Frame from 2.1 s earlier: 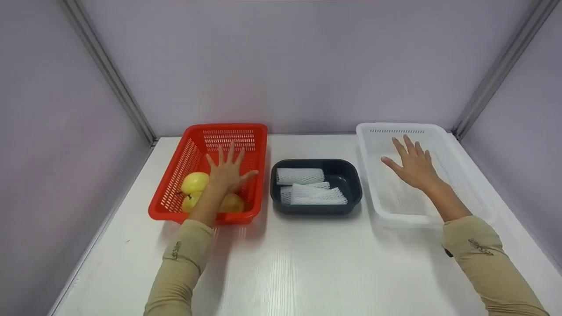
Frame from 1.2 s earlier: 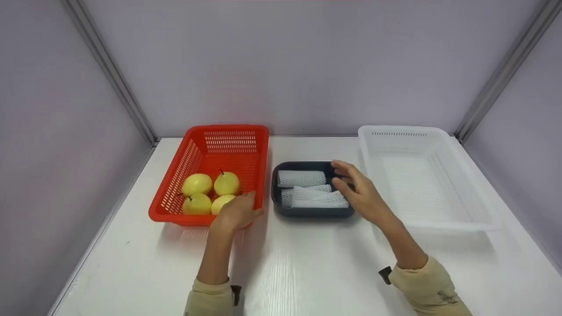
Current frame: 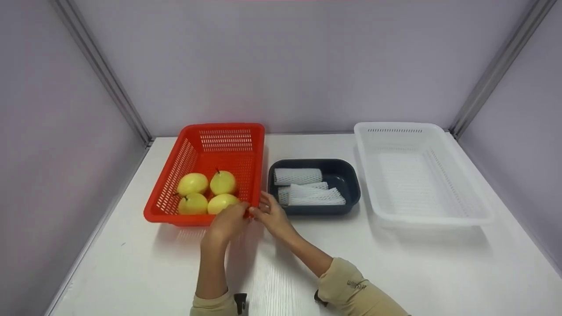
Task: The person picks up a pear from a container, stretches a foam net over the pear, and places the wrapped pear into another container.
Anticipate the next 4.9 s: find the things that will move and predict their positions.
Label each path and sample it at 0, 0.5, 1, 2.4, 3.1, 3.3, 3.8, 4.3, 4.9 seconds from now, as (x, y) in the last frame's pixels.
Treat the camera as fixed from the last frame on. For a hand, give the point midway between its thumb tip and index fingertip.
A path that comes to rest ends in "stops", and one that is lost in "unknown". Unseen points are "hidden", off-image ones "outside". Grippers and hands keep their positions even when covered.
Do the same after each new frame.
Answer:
yellow pear: (222, 205) (222, 205) (228, 205) (230, 203) (230, 203) (230, 201) (230, 193) (232, 190) (237, 188)
left hand: (252, 215) (242, 206) (223, 198) (226, 202) (229, 202) (228, 198) (228, 190) (229, 189) (233, 187)

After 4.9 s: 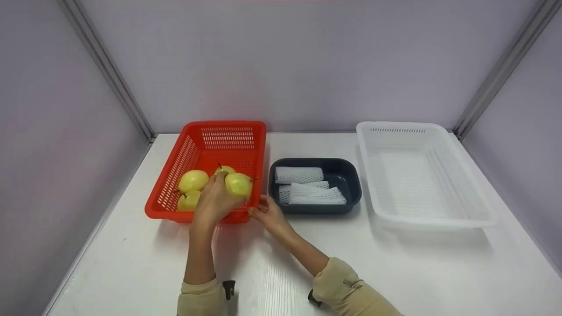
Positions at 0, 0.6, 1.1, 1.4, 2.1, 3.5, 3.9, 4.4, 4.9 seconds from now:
yellow pear: (237, 186) (249, 179) (271, 184) (285, 193) (308, 213) (315, 233) stops
left hand: (234, 185) (249, 178) (271, 183) (283, 191) (307, 213) (310, 234) (309, 234) (307, 229) (307, 230)
right hand: (251, 203) (262, 186) (279, 186) (292, 194) (313, 213) (318, 232) stops

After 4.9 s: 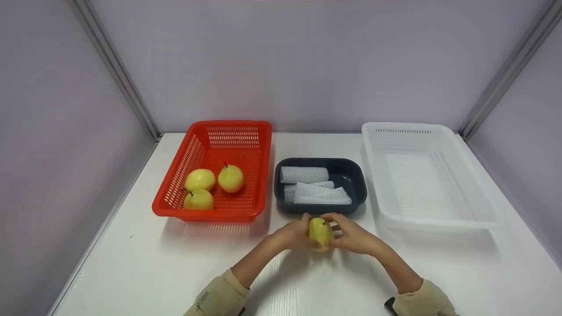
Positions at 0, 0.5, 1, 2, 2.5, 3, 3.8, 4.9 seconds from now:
left hand: (313, 230) (314, 232) (303, 205) (283, 194) stops
right hand: (322, 231) (322, 231) (321, 231) (321, 230) (325, 207) (331, 192) (333, 198) (340, 186)

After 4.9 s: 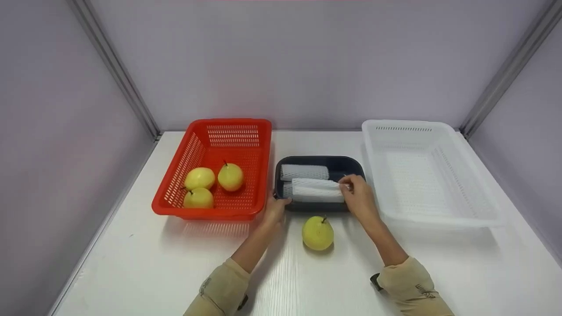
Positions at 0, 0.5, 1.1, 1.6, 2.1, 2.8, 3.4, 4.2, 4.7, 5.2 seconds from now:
white foam net sleeve: (317, 187) (317, 182) (314, 186) (314, 187) (319, 189) (331, 193) (313, 187) (315, 193) (322, 211) (324, 209)
right hand: (340, 184) (343, 183) (340, 185) (336, 190) (332, 196) (332, 196) (333, 197) (332, 198) (339, 197) (337, 197)

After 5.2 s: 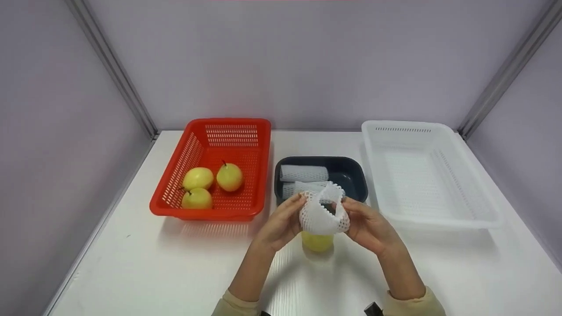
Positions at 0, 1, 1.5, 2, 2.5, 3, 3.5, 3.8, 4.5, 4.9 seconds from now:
white foam net sleeve: (324, 211) (319, 217) (321, 219) (318, 224) (316, 229) (316, 230) (316, 229) (317, 229) (316, 231) (315, 233)
left hand: (307, 198) (307, 207) (308, 213) (305, 218) (302, 222) (299, 223) (302, 227) (308, 229) (306, 232) (302, 238)
right hand: (337, 198) (335, 211) (334, 217) (332, 221) (330, 227) (329, 228) (330, 225) (327, 228) (323, 233) (324, 236)

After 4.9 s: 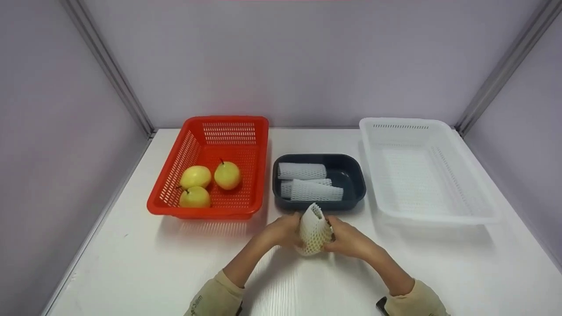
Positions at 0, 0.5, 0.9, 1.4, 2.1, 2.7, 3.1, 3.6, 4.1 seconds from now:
yellow pear: (313, 234) (315, 235) (320, 221) (333, 195) (326, 184) (323, 188) (321, 188) (320, 186) (327, 190)
white foam net sleeve: (313, 231) (315, 234) (320, 221) (332, 195) (325, 184) (323, 188) (321, 187) (320, 187) (327, 191)
left hand: (301, 236) (302, 241) (308, 223) (317, 201) (311, 189) (318, 195) (316, 194) (313, 194) (321, 197)
right hand: (322, 234) (321, 237) (326, 225) (339, 200) (343, 190) (337, 196) (336, 199) (339, 191) (341, 188)

